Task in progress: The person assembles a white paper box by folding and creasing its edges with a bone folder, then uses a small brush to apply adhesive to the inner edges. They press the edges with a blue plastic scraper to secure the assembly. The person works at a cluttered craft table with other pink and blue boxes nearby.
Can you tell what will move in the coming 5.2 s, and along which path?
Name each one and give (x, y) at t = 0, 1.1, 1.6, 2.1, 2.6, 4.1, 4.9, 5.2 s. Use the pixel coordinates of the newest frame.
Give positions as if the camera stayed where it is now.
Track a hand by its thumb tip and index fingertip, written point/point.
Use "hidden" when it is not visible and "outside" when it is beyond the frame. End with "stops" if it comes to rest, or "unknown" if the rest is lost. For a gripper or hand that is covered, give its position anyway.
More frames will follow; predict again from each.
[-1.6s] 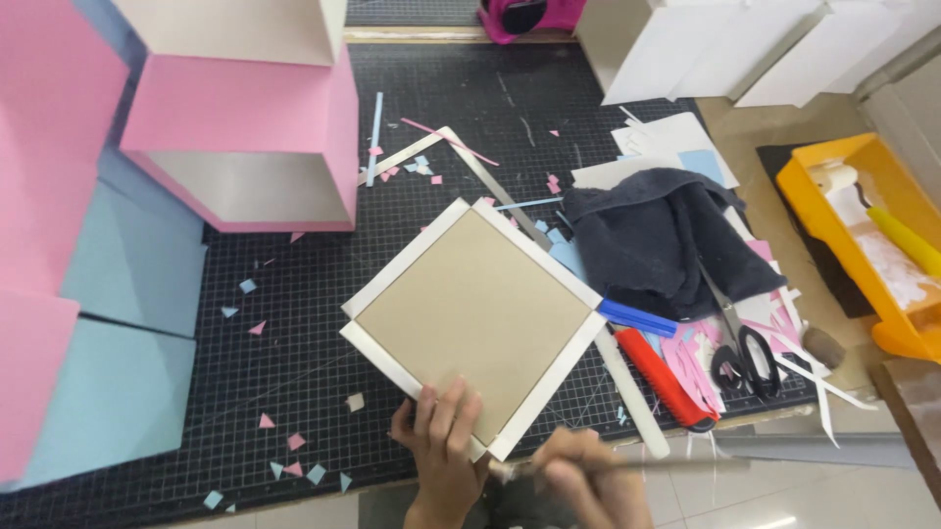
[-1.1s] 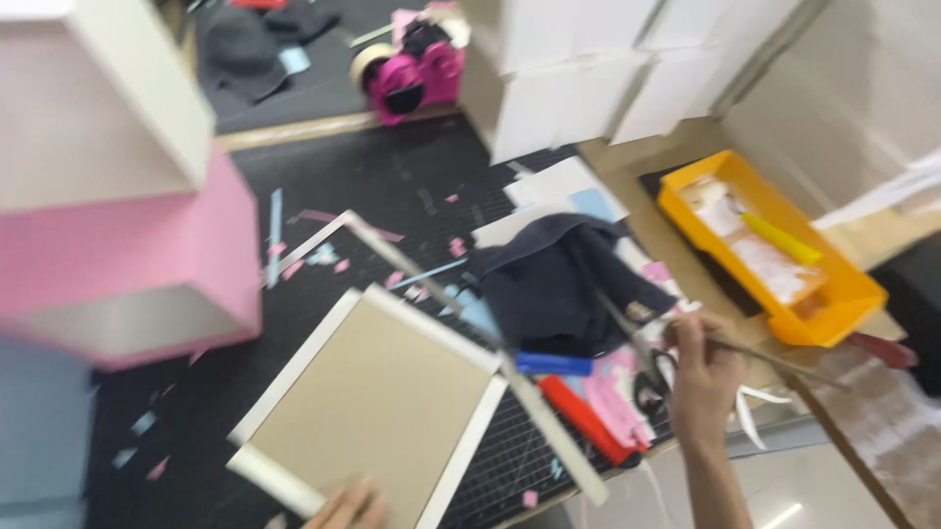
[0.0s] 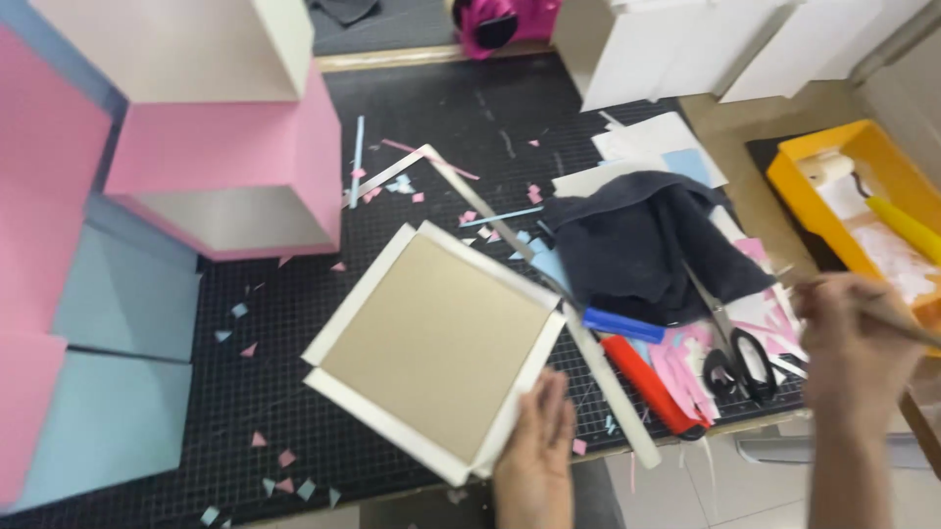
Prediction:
small glue brush: (875, 313) (629, 385) (665, 316) (664, 300) (667, 306) (628, 465) (645, 323) (909, 292)
left hand: (531, 406)/(541, 390) (491, 459)/(452, 418) (484, 471)/(450, 419) (481, 471)/(446, 419) (487, 459)/(449, 415) (490, 463)/(459, 418) (487, 467)/(449, 430) unknown
right hand: (836, 284)/(818, 291) (573, 366)/(567, 376) (603, 313)/(596, 327) (614, 300)/(606, 311) (614, 304)/(609, 318) (556, 429)/(547, 426) (592, 326)/(579, 338) (847, 262)/(846, 262)

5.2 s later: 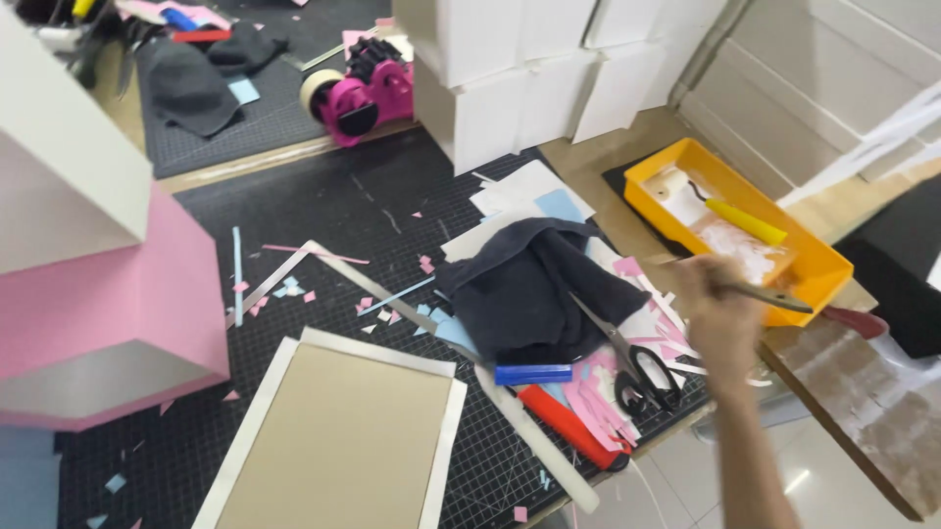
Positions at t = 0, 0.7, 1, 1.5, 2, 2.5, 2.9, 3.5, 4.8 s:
white paper box with tan cardboard base: (338, 466) (326, 484) (328, 493) (323, 494) (324, 492) (323, 493) (327, 500) (312, 503) (332, 478)
small glue brush: (738, 288) (793, 312) stops
blue plastic scraper: (532, 373) (522, 372) (449, 396) (388, 513) (395, 517) (384, 374) (340, 381) (343, 434) (317, 461)
right hand: (690, 270)/(691, 270) (536, 378)/(531, 342) (453, 394)/(453, 356) (414, 495)/(388, 450) (428, 501)/(406, 451) (402, 360)/(396, 318) (368, 367)/(363, 323) (395, 405)/(388, 356) (402, 415)/(366, 388)

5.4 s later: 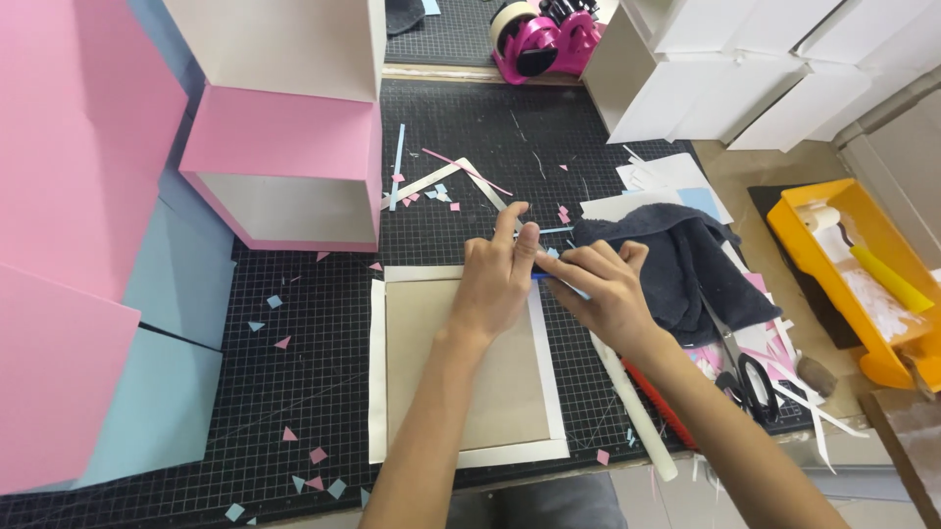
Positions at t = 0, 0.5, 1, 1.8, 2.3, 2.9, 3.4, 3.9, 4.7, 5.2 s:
white paper box with tan cardboard base: (465, 363) (467, 364) (464, 365) (462, 366) (474, 365) (475, 366) (473, 369) (479, 374) (480, 369) (484, 365)
blue plastic scraper: (547, 275) (565, 349) (587, 436) (573, 448) (608, 395) (585, 366) (570, 264) (579, 298) (575, 263) (582, 276)
left hand: (535, 225)/(533, 209) (544, 229)/(534, 205) (545, 242)/(536, 209) (549, 248)/(540, 212) (557, 241)/(547, 215) (560, 240)/(549, 216) (557, 241)/(548, 226) (564, 244)/(555, 222) stops
right hand: (551, 278)/(536, 256) (535, 278)/(520, 272) (602, 434)/(578, 431) (599, 451)/(562, 450) (591, 405)/(594, 367) (570, 379)/(583, 338) (548, 276)/(575, 244) (566, 303)/(582, 276) (560, 277)/(580, 240) (568, 282)/(582, 250)

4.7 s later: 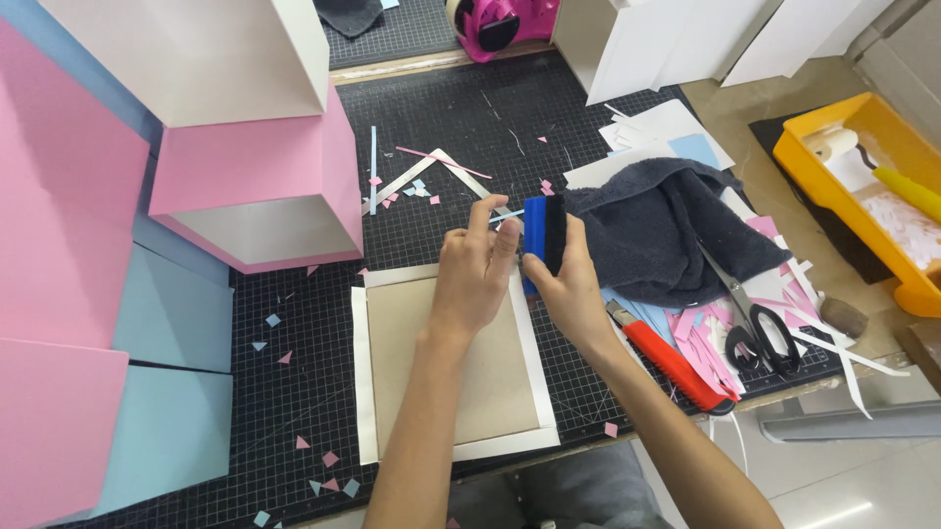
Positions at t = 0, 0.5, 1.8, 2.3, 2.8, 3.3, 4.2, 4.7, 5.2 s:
white paper box with tan cardboard base: (451, 363) (455, 358) (455, 363) (455, 363) (452, 362) (452, 359) (450, 364) (450, 365) (432, 325)
blue plastic scraper: (544, 241) (553, 253) (548, 215) (555, 306) (545, 310) (550, 339) (547, 389) (545, 418) (653, 375)
left hand: (516, 220)/(514, 202) (520, 223)/(515, 203) (519, 221)/(509, 203) (530, 223)/(513, 205) (516, 259)/(509, 204) (516, 256)/(509, 200) (511, 226)/(510, 208) (519, 229)/(515, 213) (336, 321)/(333, 316)
right hand: (530, 257)/(546, 217) (538, 262)/(551, 227) (527, 227)/(557, 194) (547, 311)/(556, 242) (542, 324)/(543, 254) (543, 347)/(541, 271) (529, 249)/(512, 254) (544, 428)/(533, 391) (655, 366)/(646, 335)

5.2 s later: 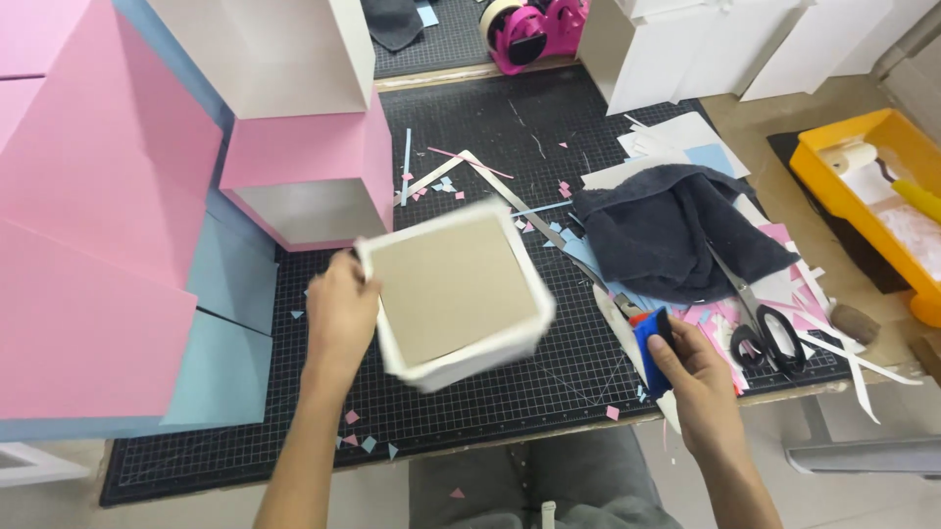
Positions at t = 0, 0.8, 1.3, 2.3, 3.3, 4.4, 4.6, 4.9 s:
white paper box with tan cardboard base: (454, 294) (453, 319) (444, 324) (462, 351) (447, 348) (452, 349) stops
blue plastic scraper: (654, 350) (509, 227) (536, 359) (485, 240) (526, 326) (534, 339) (502, 258) (496, 242)
left hand: (372, 283)/(370, 279) (480, 248)/(471, 226) (473, 248)/(465, 230) (493, 306)/(420, 234) (455, 250)/(417, 224) (472, 211)/(473, 200) (474, 216)/(471, 199) (461, 210)/(468, 198)
right hand: (655, 340)/(650, 315) (509, 231)/(516, 203) (537, 375)/(525, 334) (481, 253)/(477, 214) (529, 343)/(521, 298) (544, 347)/(525, 323) (506, 264)/(491, 246) (507, 240)/(497, 231)

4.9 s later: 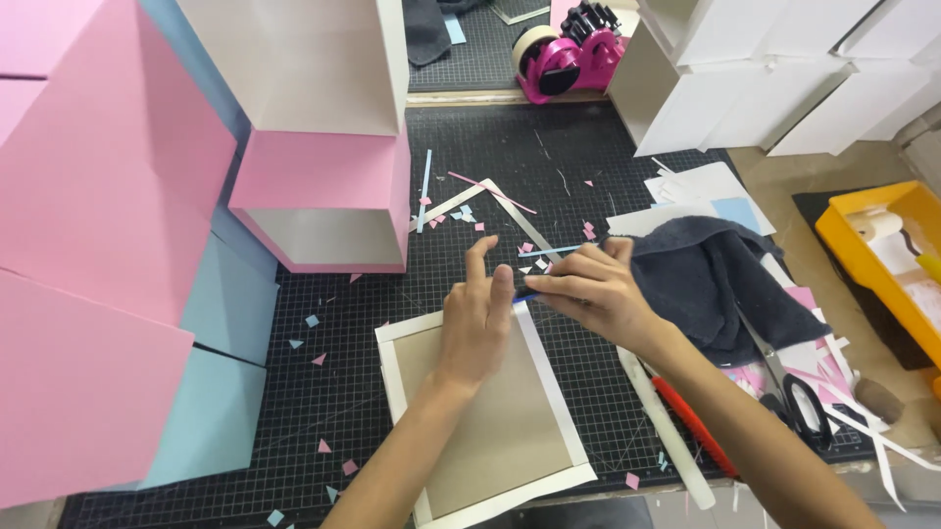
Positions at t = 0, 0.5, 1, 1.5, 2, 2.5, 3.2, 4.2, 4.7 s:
blue plastic scraper: (528, 295) (543, 347) (559, 403) (599, 460) (616, 459) (583, 443) (604, 399) (569, 346) (539, 270)
left hand: (504, 269)/(501, 246) (513, 271)/(504, 243) (511, 271)/(506, 247) (508, 278)/(504, 246) (508, 277)/(504, 246) (506, 276)/(503, 249) (511, 273)/(504, 246) (522, 275)/(511, 253) (531, 283)/(515, 252)
right hand: (538, 293)/(530, 285) (519, 304)/(508, 304) (568, 413)/(546, 383) (621, 471)/(599, 466) (629, 470)/(598, 485) (578, 457)/(576, 413) (587, 407)/(599, 367) (558, 364)/(575, 330) (526, 285)/(543, 262)

